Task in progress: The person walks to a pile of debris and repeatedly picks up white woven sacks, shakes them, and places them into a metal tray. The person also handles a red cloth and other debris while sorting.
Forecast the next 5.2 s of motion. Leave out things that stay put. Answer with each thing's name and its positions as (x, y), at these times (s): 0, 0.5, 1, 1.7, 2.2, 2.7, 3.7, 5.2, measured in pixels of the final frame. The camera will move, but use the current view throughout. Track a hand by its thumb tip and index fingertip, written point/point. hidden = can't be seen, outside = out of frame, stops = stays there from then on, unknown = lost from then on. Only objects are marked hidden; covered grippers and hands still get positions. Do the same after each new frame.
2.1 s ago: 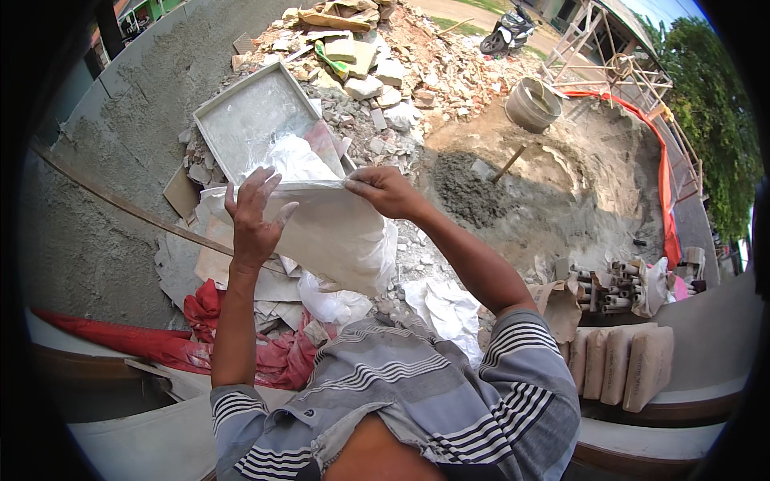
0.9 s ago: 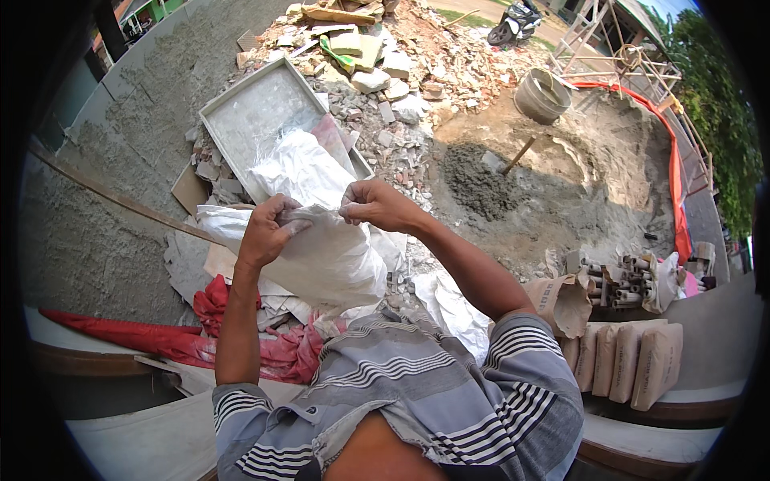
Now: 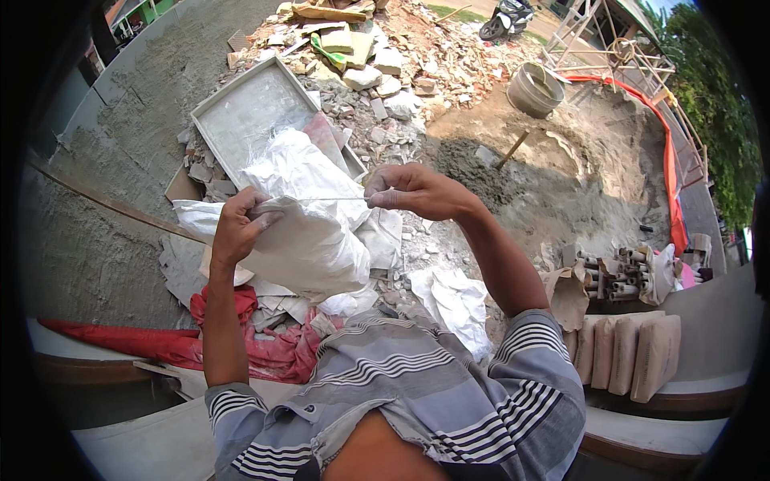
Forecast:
white woven sack: (307, 250) (319, 254) (334, 259) (328, 268) (299, 271) (302, 256) (305, 268) (309, 282)
left hand: (278, 218)/(269, 211) (301, 226)/(306, 212) (308, 224)/(310, 219) (317, 232)/(312, 228) (277, 222)/(276, 218) (270, 212)/(267, 205) (280, 214)/(277, 194) (276, 225)/(279, 225)
right hand: (374, 199)/(361, 196) (363, 133)/(359, 149) (360, 135)/(368, 153) (362, 135)/(375, 154) (418, 134)/(415, 146) (372, 198)/(371, 186) (304, 218)/(303, 216) (301, 211)/(297, 201)

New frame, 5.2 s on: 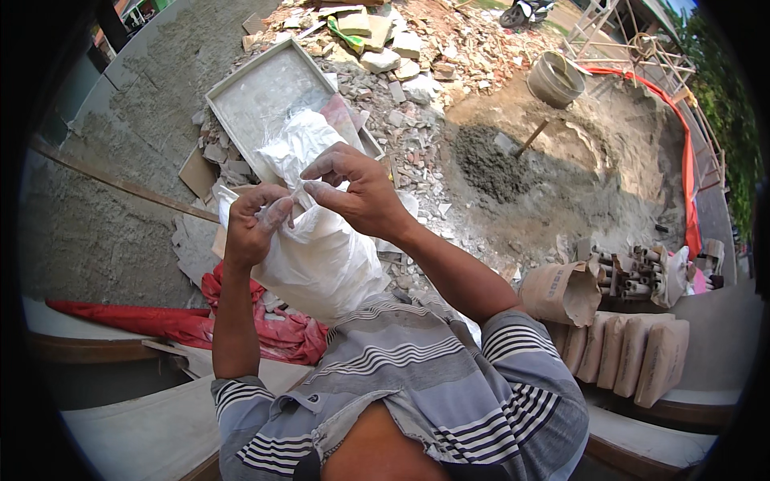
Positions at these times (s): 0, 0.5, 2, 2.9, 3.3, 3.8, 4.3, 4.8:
left hand: (287, 203)/(291, 204) (289, 205)/(291, 205) (291, 200)/(292, 200) (297, 211)/(299, 204) (306, 210)/(308, 201) (301, 210)/(309, 205) (306, 212)/(311, 212) (320, 229)/(309, 200)
right hand: (313, 189)/(310, 179) (321, 181)/(322, 177) (335, 182)/(336, 173) (317, 191)/(315, 192) (313, 193)/(313, 193) (318, 195)/(316, 191) (321, 202)/(317, 188) (328, 187)/(329, 185)

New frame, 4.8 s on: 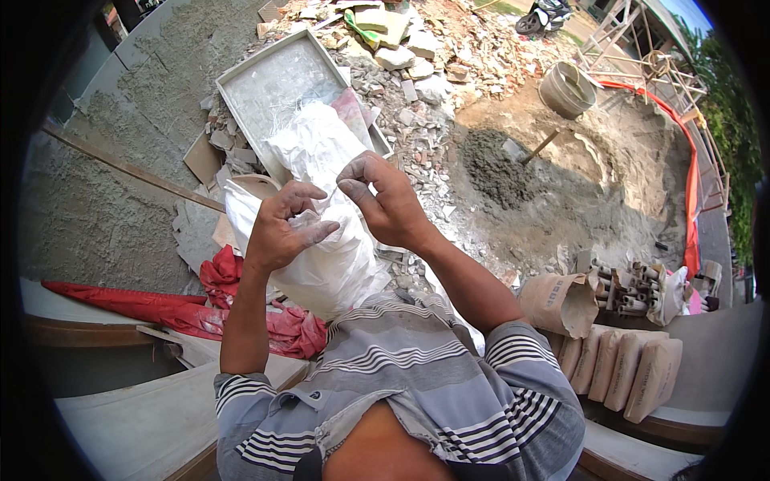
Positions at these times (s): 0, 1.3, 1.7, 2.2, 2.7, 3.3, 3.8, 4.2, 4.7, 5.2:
white woven sack: (325, 265) (318, 267) (318, 255) (318, 263) (314, 267) (313, 258) (315, 258) (315, 261) (311, 266) (308, 260)
left hand: (332, 229)/(322, 198) (331, 232)/(311, 195) (321, 216)/(311, 204) (327, 213)/(315, 207) (317, 211)/(307, 203) (312, 212)/(299, 196) (310, 217)/(295, 193) (308, 218)/(299, 203) (301, 216)/(290, 212) (299, 210)/(285, 205)
right hand: (344, 187)/(345, 184) (328, 199)/(326, 195) (339, 191)/(337, 184) (327, 197)/(323, 189) (325, 208)/(326, 199) (335, 209)/(337, 202) (327, 198)/(324, 187) (328, 203)/(322, 191) (324, 227)/(325, 218) (328, 226)/(330, 218)

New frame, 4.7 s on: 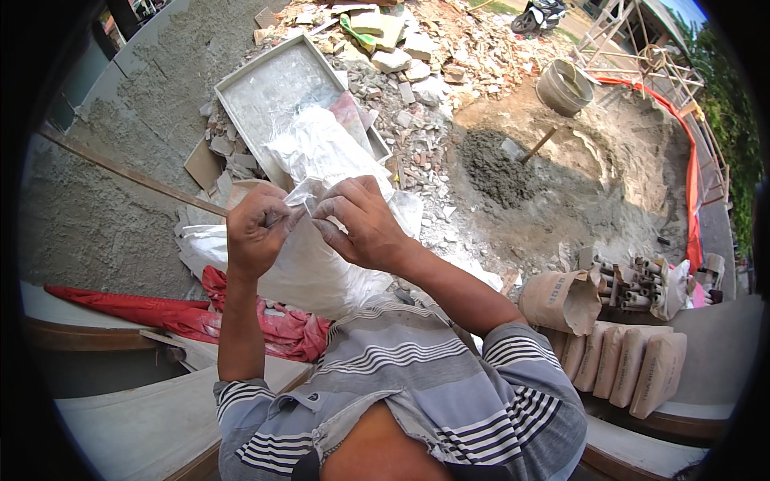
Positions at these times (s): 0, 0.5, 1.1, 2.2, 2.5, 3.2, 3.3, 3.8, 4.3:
white woven sack: (308, 265) (305, 258) (308, 258) (310, 258) (316, 249) (317, 238) (318, 234) (314, 210) (271, 206)
left hand: (297, 215)/(287, 211) (296, 209)/(282, 204) (297, 207)/(295, 199) (303, 210)/(294, 199) (312, 199)/(306, 185) (285, 193)/(280, 190) (282, 191)/(277, 190) (276, 177)/(276, 174) (192, 175)/(193, 168)
right hand: (320, 225)/(321, 216) (324, 224)/(326, 216) (323, 220)/(327, 215) (322, 226)/(324, 220) (326, 200)/(325, 193) (332, 177)/(333, 169) (332, 176)/(331, 167) (338, 207)/(351, 173) (358, 223)/(374, 211)

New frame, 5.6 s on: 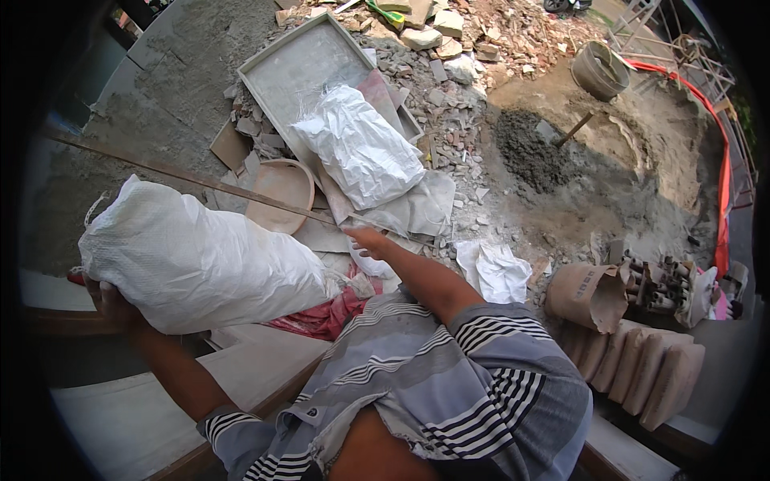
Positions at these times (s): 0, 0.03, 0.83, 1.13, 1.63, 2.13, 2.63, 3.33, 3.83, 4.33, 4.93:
white woven sack: (205, 262) (198, 264) (294, 204) (367, 204) (397, 252) (370, 255) (340, 268) (315, 234) (295, 208) (340, 248) (371, 245)
translucent plastic sack liner: hidden hidden hidden hidden (417, 234) (413, 233) (394, 227) (358, 198) (339, 188) (312, 173) (253, 170)
left hand: (102, 275)/(97, 257) (94, 278)/(89, 261) (181, 264)/(184, 266) (269, 231)/(275, 228) (341, 250)/(338, 242) (330, 244)/(332, 237) (297, 261)/(284, 248) (393, 257)/(348, 224) (356, 222)/(335, 193) (301, 194)/(301, 187) (246, 188)/(246, 172)
right hand: (343, 228)/(349, 231) (340, 230)/(346, 233) (386, 118)/(382, 113) (328, 212)/(322, 201) (371, 295)/(363, 275) (386, 271)/(380, 249) (386, 252)/(373, 241) (367, 190)/(363, 174) (351, 165)/(352, 150) (365, 270)/(350, 245) (400, 290)/(408, 276)

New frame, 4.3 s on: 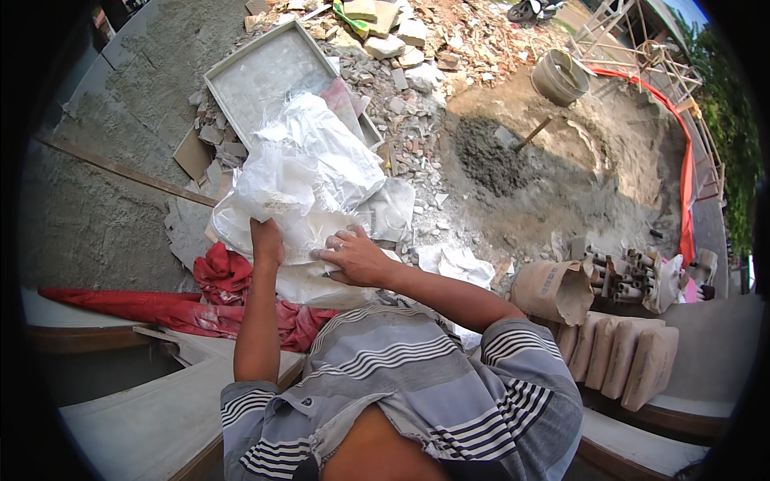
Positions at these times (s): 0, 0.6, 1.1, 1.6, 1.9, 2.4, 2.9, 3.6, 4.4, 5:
white woven sack: (307, 259) (336, 255) (350, 266) (357, 277) (339, 281) (342, 254) (342, 237) (326, 255) (331, 254) (318, 217)
translucent plastic sack liner: (277, 183) (220, 179) (308, 147) (287, 172) (293, 137) (306, 122) (382, 146) (374, 209) (391, 208) (367, 155)
left hand: (267, 204)/(266, 198) (213, 197)/(213, 181) (281, 160)/(280, 145) (270, 171)/(273, 155) (265, 138)/(275, 132) (297, 115)/(302, 102) (343, 213)/(313, 182) (296, 228)/(292, 212) (281, 261)/(269, 258) (354, 254)/(357, 247)
right hand: (332, 279)/(317, 255) (367, 299)/(374, 285) (324, 225)/(305, 204) (319, 237)/(310, 231) (293, 240)/(287, 225) (357, 245)/(341, 190) (370, 150)/(343, 159) (341, 202)/(333, 223) (390, 162)/(372, 172) (380, 106)/(356, 114)

